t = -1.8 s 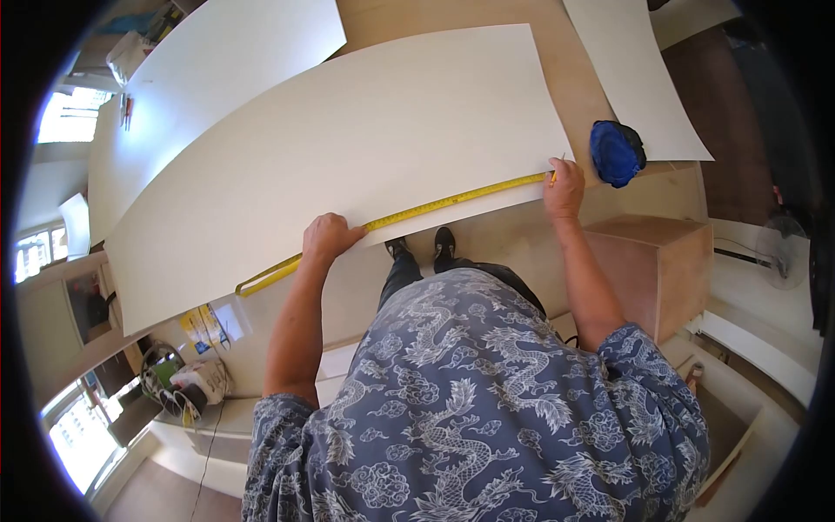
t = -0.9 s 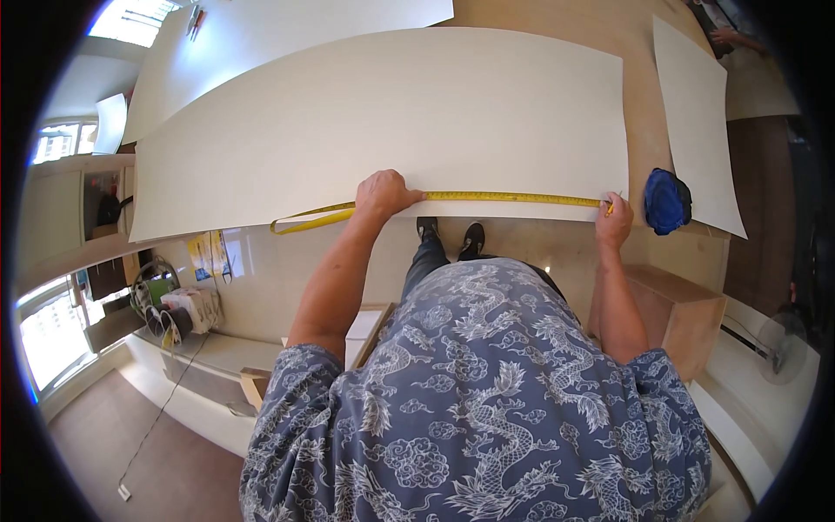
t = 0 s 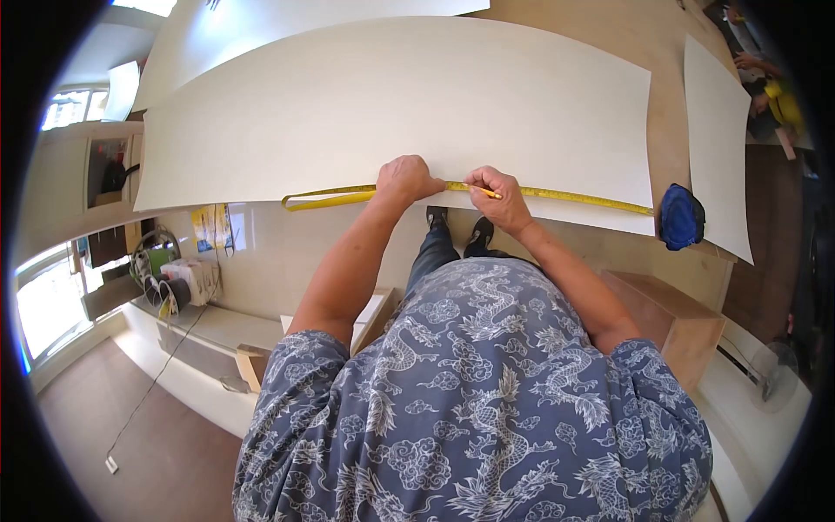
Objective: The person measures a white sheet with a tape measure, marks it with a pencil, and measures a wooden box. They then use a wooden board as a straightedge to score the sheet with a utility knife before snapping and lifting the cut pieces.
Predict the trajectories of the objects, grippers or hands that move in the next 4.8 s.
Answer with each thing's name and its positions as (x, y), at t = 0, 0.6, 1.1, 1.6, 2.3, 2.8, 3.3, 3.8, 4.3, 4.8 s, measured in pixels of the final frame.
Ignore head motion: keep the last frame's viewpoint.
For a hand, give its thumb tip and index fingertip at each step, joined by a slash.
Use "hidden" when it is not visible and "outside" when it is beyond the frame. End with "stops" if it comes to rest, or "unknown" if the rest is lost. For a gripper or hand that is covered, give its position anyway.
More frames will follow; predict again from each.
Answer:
yellow tape measure: (451, 187) (445, 185) (444, 186) (445, 186) (471, 183) (633, 119) (623, 87) (656, 231) (692, 285) (672, 351)
yellow pencil: (485, 192) (463, 195) (461, 194) (463, 195) (548, 198) (584, 217) (598, 234) (618, 330) hidden hidden
left hand: (441, 187)/(416, 182) (438, 185)/(414, 181) (439, 185)/(413, 181) (438, 185)/(414, 182) (448, 183)/(417, 197) (616, 161)/(597, 179) (673, 158)/(663, 180) (655, 304)/(644, 302) (675, 334)/(663, 323) (646, 330)/(641, 304)
right hand: (473, 190)/(469, 187) (455, 194)/(459, 192) (454, 193)/(458, 192) (454, 194)/(460, 194) (531, 192)/(525, 200) (557, 234)/(559, 199) (579, 232)/(582, 211) (611, 320)/(617, 306) (640, 337)/(645, 328) (650, 361)/(649, 359)

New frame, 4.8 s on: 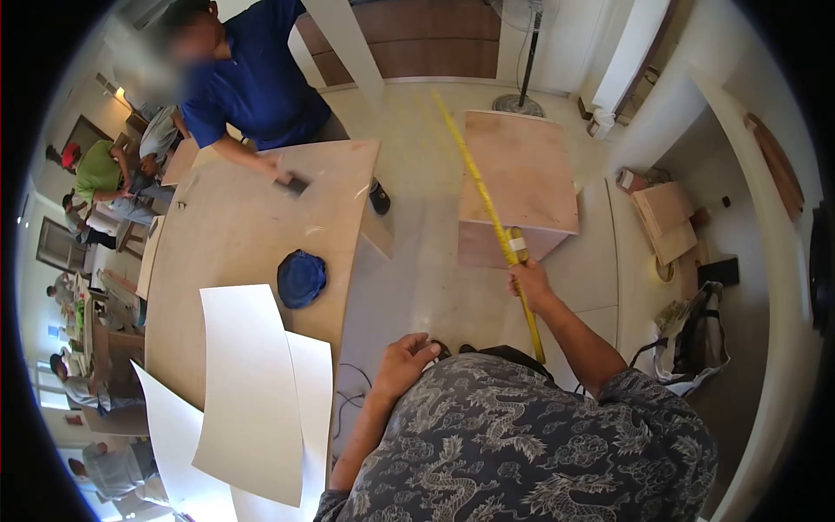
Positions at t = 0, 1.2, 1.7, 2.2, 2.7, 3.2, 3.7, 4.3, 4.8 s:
yellow tape measure: (501, 235) (664, 231) hidden hidden hidden hidden hidden hidden hidden
yellow pencil: hidden hidden hidden hidden hidden hidden hidden (371, 334) (377, 380)
left hand: (437, 348)/(423, 336) (457, 292)/(451, 291) (446, 298)/(441, 299) (433, 294)/(427, 297) (388, 314)/(389, 317) (353, 333)/(346, 332) (365, 352)/(369, 352) (373, 343)/(368, 342) (389, 385)/(387, 384)
right hand: (511, 268)/(510, 267) (701, 278)/(710, 273) (692, 368)/(698, 366) (695, 271)/(704, 271) (517, 237)/(514, 230) (382, 280)/(378, 290) (364, 333)/(365, 343) (367, 328)/(366, 329) (348, 421)/(332, 438)

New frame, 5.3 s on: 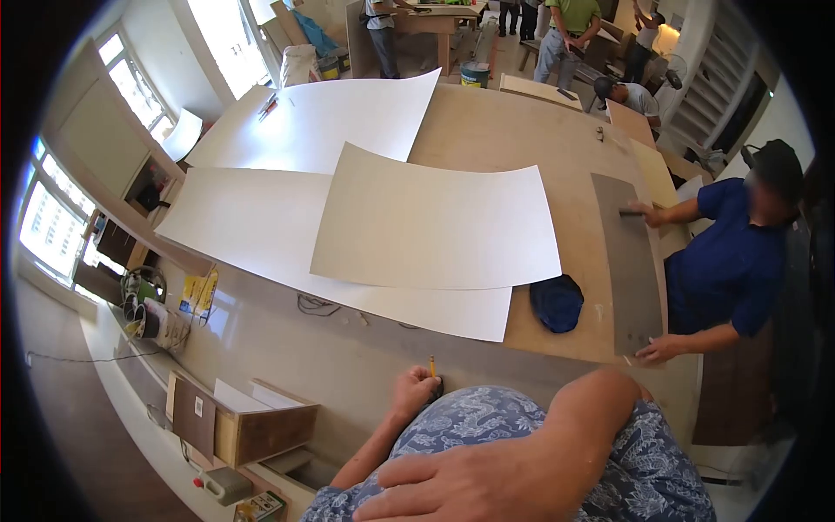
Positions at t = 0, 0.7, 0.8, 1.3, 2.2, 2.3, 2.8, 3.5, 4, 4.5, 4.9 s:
left hand: (438, 379)/(434, 380) (457, 378)/(456, 377) (460, 377)/(460, 376) (465, 381)/(467, 379) (407, 424)/(408, 421) (413, 420)/(413, 416) (452, 411)/(450, 408) (483, 405)/(480, 404) (502, 414)/(498, 413) (514, 419)/(511, 418) (527, 415)/(522, 414)
right hand: outside (547, 398)/(544, 372) (543, 407)/(538, 386) (544, 410)/(540, 388) (448, 437)/(428, 424) (452, 439)/(434, 426) (505, 444)/(499, 428) (539, 446)/(540, 426) (555, 461)/(558, 441) (574, 462)/(575, 444) (589, 453)/(590, 435)

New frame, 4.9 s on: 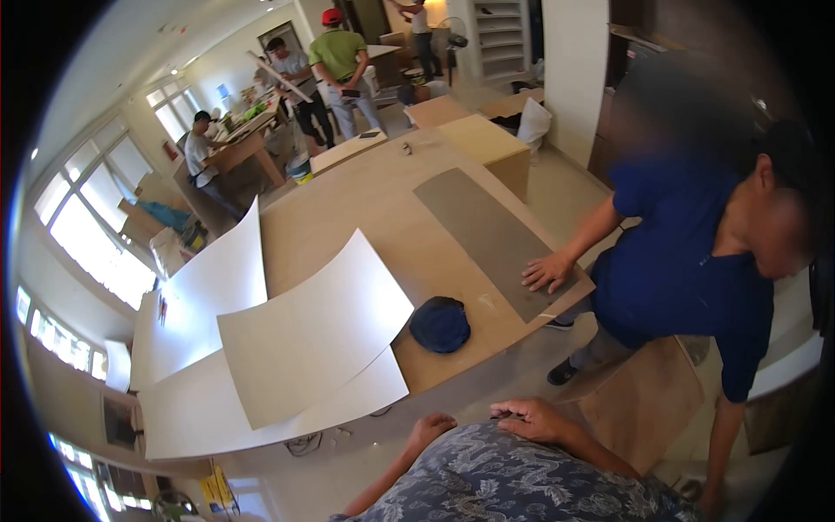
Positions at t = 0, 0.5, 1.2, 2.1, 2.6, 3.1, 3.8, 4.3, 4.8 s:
short white sheet: (316, 333) (316, 333) (316, 333) (316, 333) (316, 333) (316, 333) (316, 333) (318, 338) (332, 292)
long wooden board: (280, 78) (280, 78) (280, 78) (280, 78) (280, 78) (360, 193) (341, 194) (315, 224) (300, 235)
left hand: (452, 423)/(452, 423) (461, 419)/(460, 418) (451, 426)/(452, 425) (336, 320)/(322, 315) (348, 321)/(330, 315) (347, 319)/(330, 312) (345, 324)/(324, 320) (238, 399)/(243, 407) (299, 353)/(302, 354)
right hand: (500, 426)/(494, 409) (513, 418)/(504, 401) (517, 410)/(508, 392) (405, 217)/(408, 209) (416, 188)/(417, 169) (440, 185)/(437, 165) (378, 198)/(387, 189) (348, 231)/(370, 217) (342, 242)/(364, 227)

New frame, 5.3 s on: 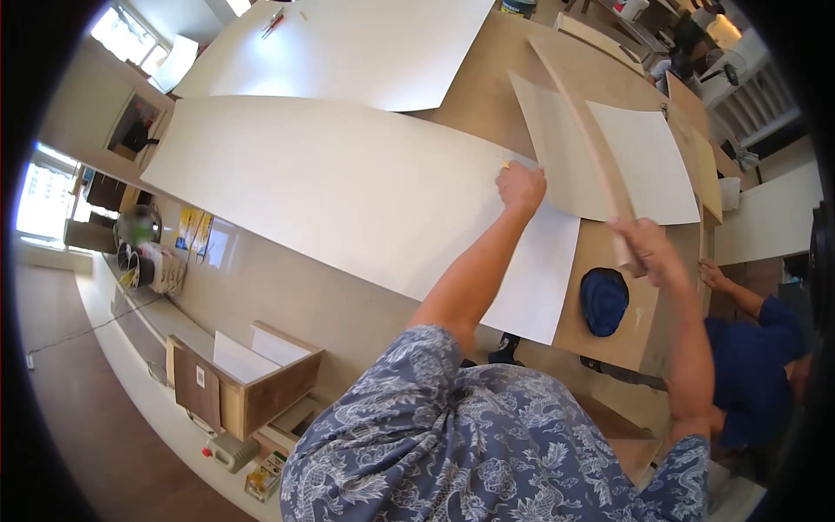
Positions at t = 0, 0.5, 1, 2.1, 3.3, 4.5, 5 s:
yellow pencil: (506, 167) hidden hidden (159, 165) (248, 34) (182, 73) (121, 87)
long wooden board: (594, 144) (501, 149) (449, 185) (447, 155) (448, 196) stops
silver utility knife: (270, 23) (270, 23) (270, 23) (270, 23) (270, 23) (185, 95) (279, 215)
left hand: (531, 168)/(512, 169) (512, 175)/(506, 183) (414, 293)/(416, 275) (163, 169)/(167, 164) (256, 34)/(254, 37) (182, 87)/(180, 88) (119, 96)/(126, 64)
right hand: (612, 219)/(616, 234) (458, 232)/(494, 250) (444, 141)/(481, 151) (448, 163)/(474, 154) (283, 97)/(298, 83) (194, 121)/(211, 87) (283, 198)/(293, 197)

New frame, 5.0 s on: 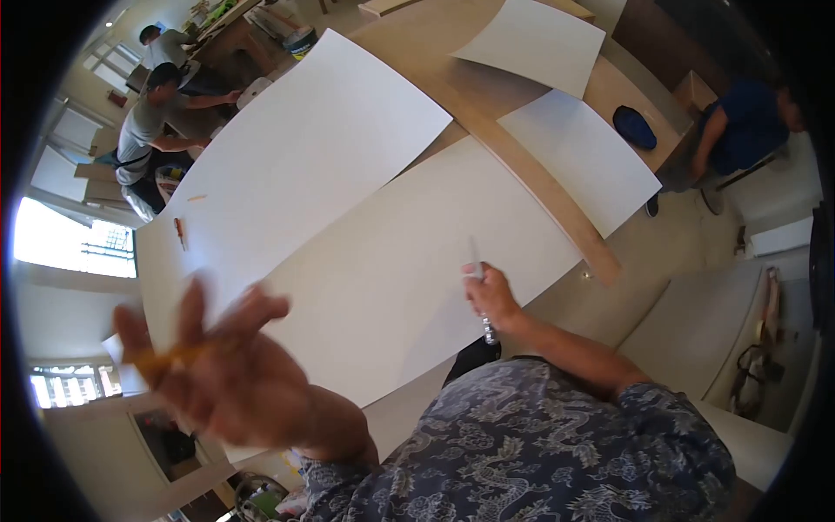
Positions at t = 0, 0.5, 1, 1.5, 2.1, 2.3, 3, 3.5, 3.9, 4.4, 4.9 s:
long wooden board: (522, 163) (522, 163) (522, 163) (522, 163) (522, 163) (522, 163) (530, 170) (534, 177) (537, 180) stops
silver utility knife: (481, 294) (573, 257) (619, 224) (631, 237) (616, 197) (587, 234) (583, 248) (595, 256) (604, 267) (598, 277) (599, 278)
left hand: (198, 376)/(126, 298) (615, 469)/(692, 204) unknown
right hand: (465, 280)/(463, 274) (559, 245)/(555, 244) (598, 213)/(592, 213) (617, 219)/(608, 231) (614, 184)/(600, 195) (609, 139)/(616, 131) (622, 131)/(621, 136) (569, 171)/(569, 139) (523, 171)/(524, 136) (523, 175)/(522, 145) (521, 179)/(519, 146)

